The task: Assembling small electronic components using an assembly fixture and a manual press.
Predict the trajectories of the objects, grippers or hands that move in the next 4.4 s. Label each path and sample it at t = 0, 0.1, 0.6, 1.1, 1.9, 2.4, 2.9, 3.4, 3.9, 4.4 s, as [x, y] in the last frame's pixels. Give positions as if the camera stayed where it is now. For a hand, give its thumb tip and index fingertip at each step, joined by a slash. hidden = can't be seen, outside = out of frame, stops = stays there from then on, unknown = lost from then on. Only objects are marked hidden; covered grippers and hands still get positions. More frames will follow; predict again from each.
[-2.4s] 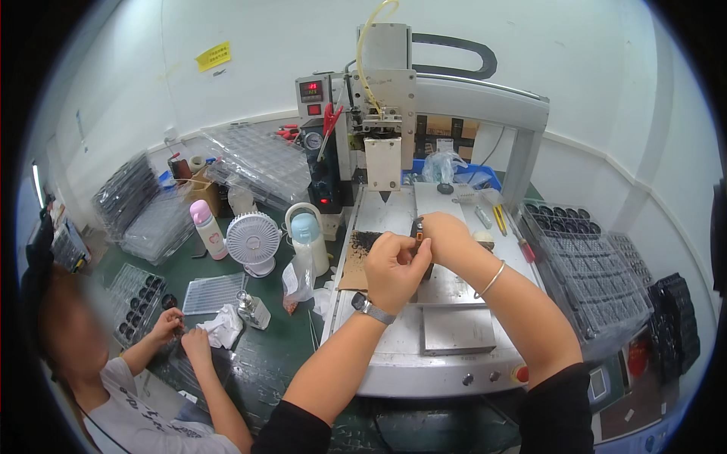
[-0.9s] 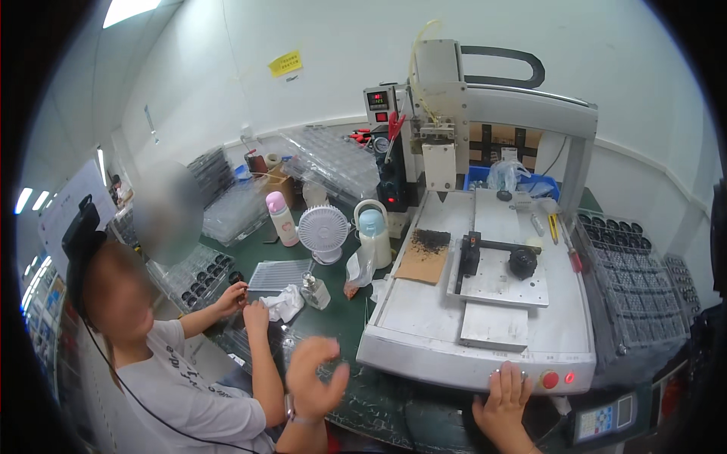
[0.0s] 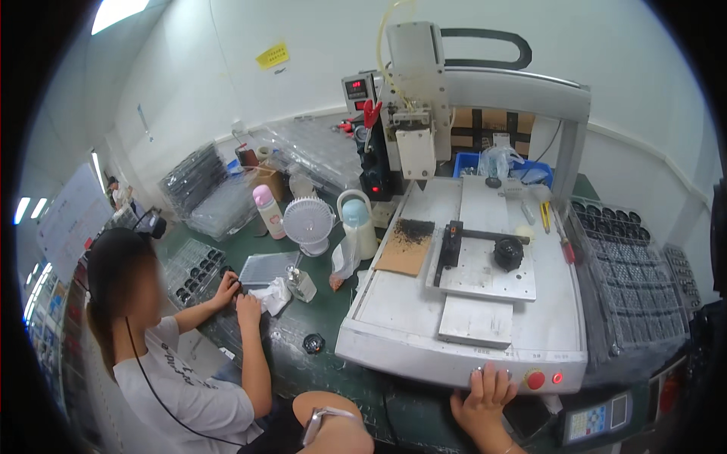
cardboard piece with black residue: [406, 247] [406, 247] [415, 243] [416, 236] [421, 222] [411, 206] [400, 237] [406, 232] [387, 250] [387, 250]
round black component with orange tab: [508, 250] [508, 250] [508, 250] [508, 250] [508, 250] [508, 250] [508, 250] [501, 222] [501, 216] [501, 209]
left hand: outside [406, 452]/outside [413, 232]/[392, 206] [432, 257]/[408, 227] [435, 226]/[407, 221] [421, 214]/[410, 219] [430, 259]/[409, 235] [428, 266]/[417, 243] [440, 284]/[426, 246] [442, 284]/[427, 248]
right hand: [462, 390]/[477, 374] [464, 392]/[478, 376] [463, 393]/[478, 380] [466, 391]/[483, 378] [469, 392]/[485, 378] [530, 403]/[557, 375] [559, 393]/[570, 375] [494, 228]/[502, 201] [494, 222]/[496, 212] [499, 218]/[507, 195]

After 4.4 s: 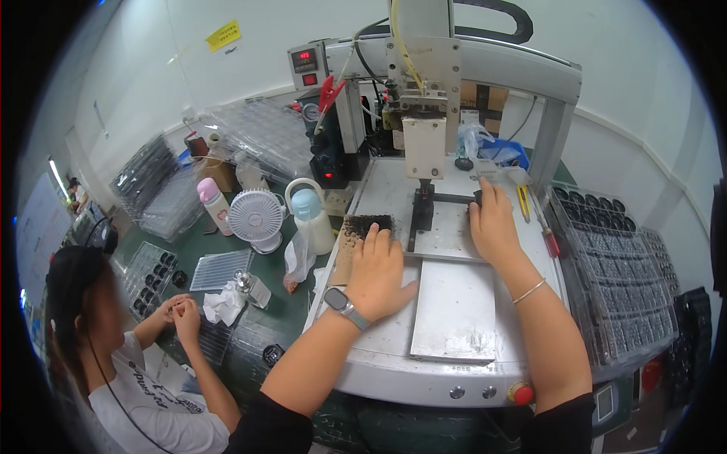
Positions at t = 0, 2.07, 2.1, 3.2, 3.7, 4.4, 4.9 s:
round black component with orange tab: [425, 193] [397, 225] [397, 225] [271, 324] [272, 349] stops
round black component with orange tab: [478, 197] hidden hidden [412, 210] stops
round black component with orange tab: hidden hidden hidden [488, 241] [488, 241] [476, 210] [478, 209]
left hand: [411, 284]/[393, 243] [406, 237]/[392, 242] [405, 238]/[391, 243] [278, 324]/[269, 322] [352, 276]/[334, 255] [441, 284]/[440, 244] [440, 285]/[439, 245]
right hand: [475, 206]/[484, 180] [429, 208]/[428, 206] [428, 214]/[429, 212] [545, 386]/[555, 358] [530, 306]/[541, 285] [468, 220]/[484, 204] [469, 214]/[486, 207]

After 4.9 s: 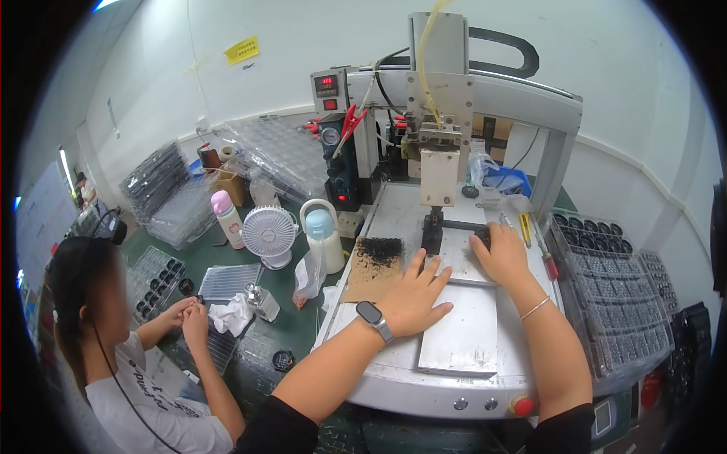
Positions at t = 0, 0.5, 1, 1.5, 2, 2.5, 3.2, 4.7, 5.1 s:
round black component with orange tab: [434, 220] [434, 220] [434, 220] [430, 236] [411, 241] [406, 249] [284, 357] [284, 366] hidden
round black component with orange tab: [483, 235] [483, 236] [488, 225] [460, 242] hidden hidden [436, 225] stops
round black component with orange tab: hidden hidden hidden hidden hidden hidden [493, 268] [469, 241] [471, 239]
left hand: [446, 305]/[446, 268] [437, 277]/[445, 269] [437, 263]/[430, 256] [439, 249]/[427, 251] [427, 253]/[414, 261] [424, 258]/[412, 266] [283, 359]/[276, 358] outside [280, 369]/[290, 362]
right hand: [475, 239]/[490, 233] [477, 240]/[489, 231] [481, 233]/[496, 208] [464, 244]/[461, 228] [429, 251]/[436, 250] [415, 262]/[413, 229] [549, 395]/[561, 375] [461, 247]/[473, 233] [463, 244]/[474, 230]

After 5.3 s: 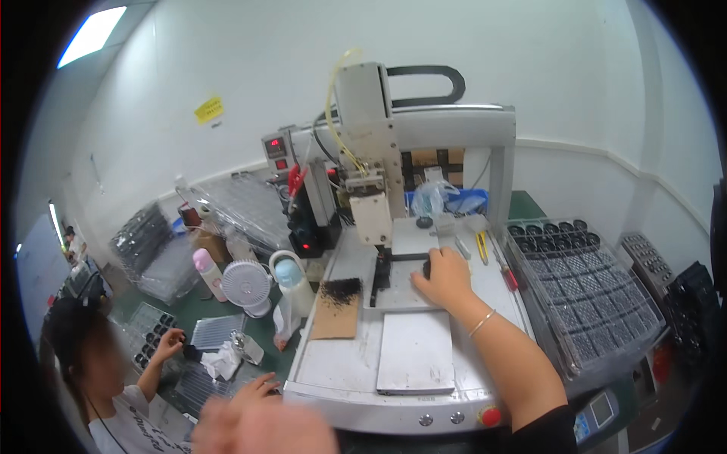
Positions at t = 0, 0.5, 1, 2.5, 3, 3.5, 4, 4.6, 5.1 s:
round black component with orange tab: [383, 255] [383, 255] [383, 255] [354, 267] [298, 300] [281, 396] [275, 405] stops
round black component with orange tab: [428, 268] [434, 264] [435, 252] hidden [383, 282] stops
left hand: [307, 398]/[310, 379] [388, 290]/[383, 294] [386, 287]/[377, 290] [364, 276]/[355, 283] [308, 309]/[303, 315] [287, 404]/[278, 399] unknown
right hand: [418, 275]/[432, 262] [430, 270]/[441, 257] [433, 263]/[436, 237] [391, 289]/[401, 290] [428, 330]/[420, 308] [431, 441]/[428, 419] [426, 432]/[427, 413] [418, 434]/[419, 418] [421, 435]/[422, 421]

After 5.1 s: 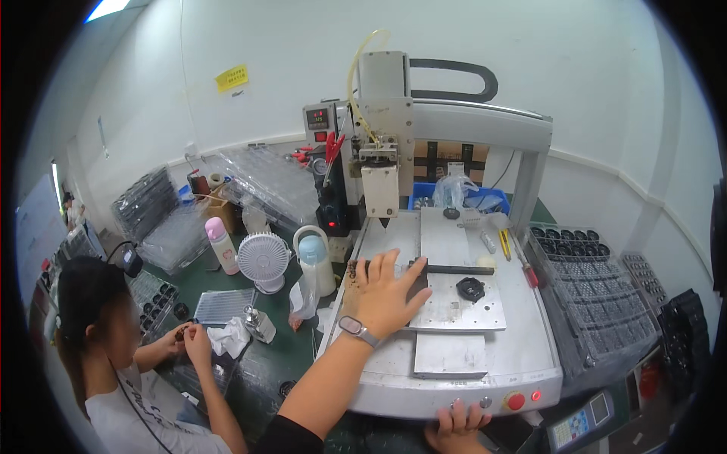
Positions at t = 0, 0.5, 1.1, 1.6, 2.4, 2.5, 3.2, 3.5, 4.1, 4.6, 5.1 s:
cardboard piece with black residue: [352, 284] [380, 281] [371, 273] [380, 250] [381, 241] [377, 244] [381, 246] [380, 243] [366, 240] [378, 247] [379, 244]
left hand: [424, 292]/[418, 264] [397, 281]/[374, 255] [387, 292]/[364, 263] [397, 266]/[377, 255] [379, 257]/[373, 260] [380, 257]/[372, 259] [390, 259]/[374, 257] [390, 258]/[372, 255] [379, 253]/[365, 253] [387, 260]/[371, 258] [388, 258]/[373, 257]

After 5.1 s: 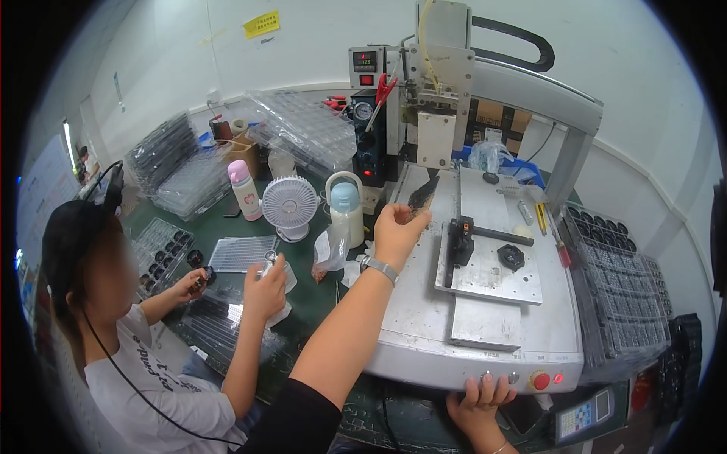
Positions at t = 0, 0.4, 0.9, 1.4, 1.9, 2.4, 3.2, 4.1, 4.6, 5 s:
cardboard piece with black residue: [421, 197] [420, 195] [420, 195] [423, 201] [424, 193] [425, 190] [421, 198] [406, 196] [416, 225] [402, 251]
left hand: [428, 214]/[409, 212] [428, 211]/[409, 210] [421, 208]/[406, 208] [431, 216]/[410, 212] [429, 209]/[413, 210] [418, 206]/[407, 210] [427, 212]/[405, 209] [412, 207]/[396, 208] [425, 247]/[401, 225] [410, 373]/[509, 209]
right hand: [459, 394]/[471, 381] [460, 393]/[468, 382] [460, 393]/[468, 381] [460, 393]/[468, 380] [458, 393]/[466, 381] [457, 393]/[467, 380] [458, 393]/[466, 380] [542, 404]/[565, 374] [497, 237]/[506, 214] [509, 234]/[516, 213]

